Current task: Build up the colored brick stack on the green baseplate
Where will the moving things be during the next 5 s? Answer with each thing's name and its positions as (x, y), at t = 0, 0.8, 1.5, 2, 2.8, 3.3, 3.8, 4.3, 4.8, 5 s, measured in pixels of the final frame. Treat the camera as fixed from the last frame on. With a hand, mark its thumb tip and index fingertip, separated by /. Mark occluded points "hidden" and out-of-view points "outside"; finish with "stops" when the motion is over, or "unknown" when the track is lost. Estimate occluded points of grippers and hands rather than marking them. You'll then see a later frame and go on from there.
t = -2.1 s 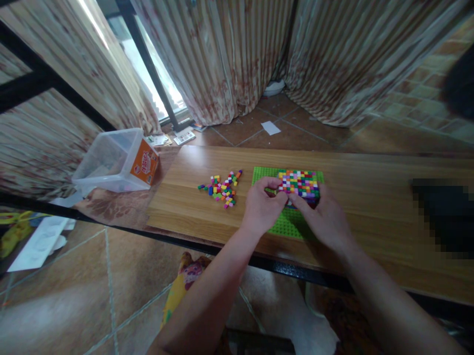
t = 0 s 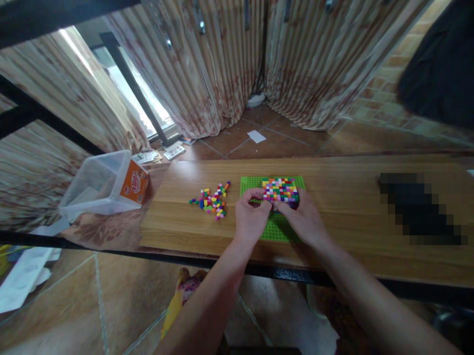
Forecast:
left hand: (268, 204)/(267, 195) (272, 209)/(270, 188) (259, 210)/(264, 191) (229, 189)/(228, 187) (250, 185)/(250, 184) (253, 188)/(255, 181) (255, 186)/(257, 185) (258, 186)/(257, 191) (257, 190)/(258, 190) (260, 190)/(256, 190)
right hand: (274, 200)/(286, 190) (275, 201)/(288, 188) (280, 204)/(295, 191) stops

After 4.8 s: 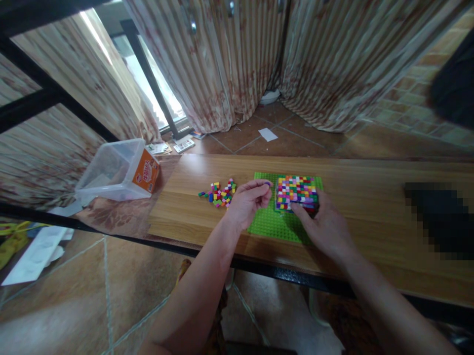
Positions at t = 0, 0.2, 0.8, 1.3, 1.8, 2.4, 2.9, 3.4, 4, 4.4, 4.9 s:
small purple brick: (268, 183) (268, 184) hidden hidden hidden hidden (246, 192) stops
left hand: (272, 187)/(272, 187) (274, 187)/(270, 186) (256, 192)/(261, 194) (238, 195)/(242, 196) (261, 189)/(265, 194) (280, 198)/(287, 197) (296, 205)/(300, 206) (289, 200)/(293, 199) (286, 202)/(291, 192) stops

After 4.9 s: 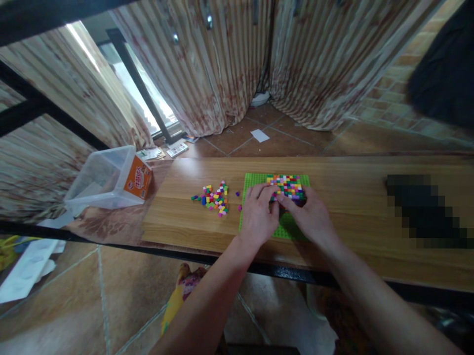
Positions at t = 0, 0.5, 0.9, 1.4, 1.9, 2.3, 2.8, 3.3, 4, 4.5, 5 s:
small magenta brick: (240, 208) (240, 208) (240, 208) (240, 208) (240, 208) (240, 208) hidden hidden (239, 194) stops
left hand: (274, 199)/(279, 191) (258, 199)/(270, 184) (229, 197)/(239, 193) (233, 207)/(242, 209) (235, 195)/(241, 197) (231, 201)/(238, 203) (220, 196)/(222, 194) (218, 199)/(221, 195) (237, 200)/(235, 196) (240, 201)/(238, 199) (240, 201)/(238, 200)
right hand: (277, 194)/(292, 187) (291, 188)/(293, 187) (293, 189)/(293, 189) (293, 190)/(293, 189) (292, 190)/(293, 189) (294, 192)/(298, 186) (236, 211)/(235, 210) (235, 204)/(233, 207) (237, 191)/(240, 193) stops

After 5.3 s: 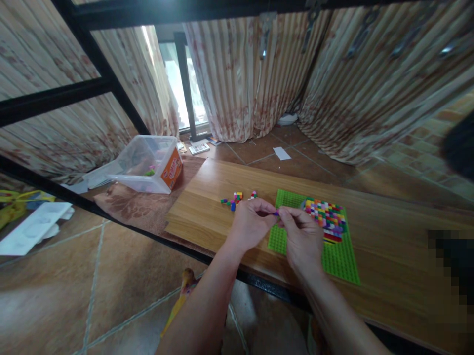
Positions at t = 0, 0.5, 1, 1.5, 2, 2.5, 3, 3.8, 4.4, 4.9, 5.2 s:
small magenta brick: (283, 210) (288, 210) (333, 231) hidden hidden hidden hidden hidden hidden hidden hidden
left hand: (278, 218)/(277, 216) (289, 218)/(286, 215) (296, 222)/(300, 225) (300, 224)/(306, 226) (309, 227)/(324, 222) (306, 232)/(326, 226) (274, 208)/(287, 199) (227, 197)/(230, 196) (323, 228)/(321, 226) (316, 223)/(316, 222) (295, 212)/(296, 210)
right hand: (281, 209)/(280, 212) (289, 211)/(286, 211) (338, 232)/(331, 230) (324, 228)/(323, 226) (323, 225)/(328, 222) (324, 224)/(328, 223) (324, 226)/(328, 223) (342, 221)/(338, 223) (332, 230)/(325, 222) (342, 229)/(333, 225) (338, 227)/(333, 224)

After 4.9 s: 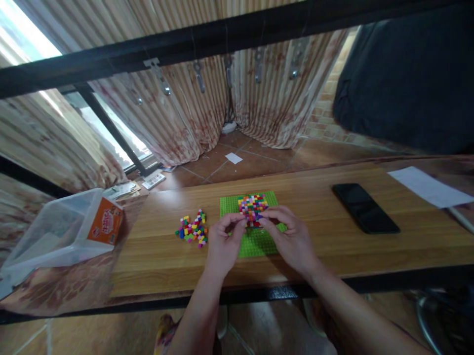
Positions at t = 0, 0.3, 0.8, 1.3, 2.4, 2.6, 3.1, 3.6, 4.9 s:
left hand: (246, 223)/(248, 221) (233, 219)/(234, 215) (243, 222)/(245, 218) (251, 215)/(238, 207) (256, 215)/(241, 206) (217, 217)/(217, 211) (186, 235)/(189, 235) (190, 237)/(198, 233) (219, 224)/(220, 225)
right hand: (262, 220)/(258, 219) (265, 218)/(263, 216) (258, 218)/(259, 217) (260, 218)/(263, 214) (261, 221)/(267, 216) (262, 221)/(267, 215) (268, 214)/(270, 213) (269, 213)/(270, 214) (275, 211)/(273, 212)

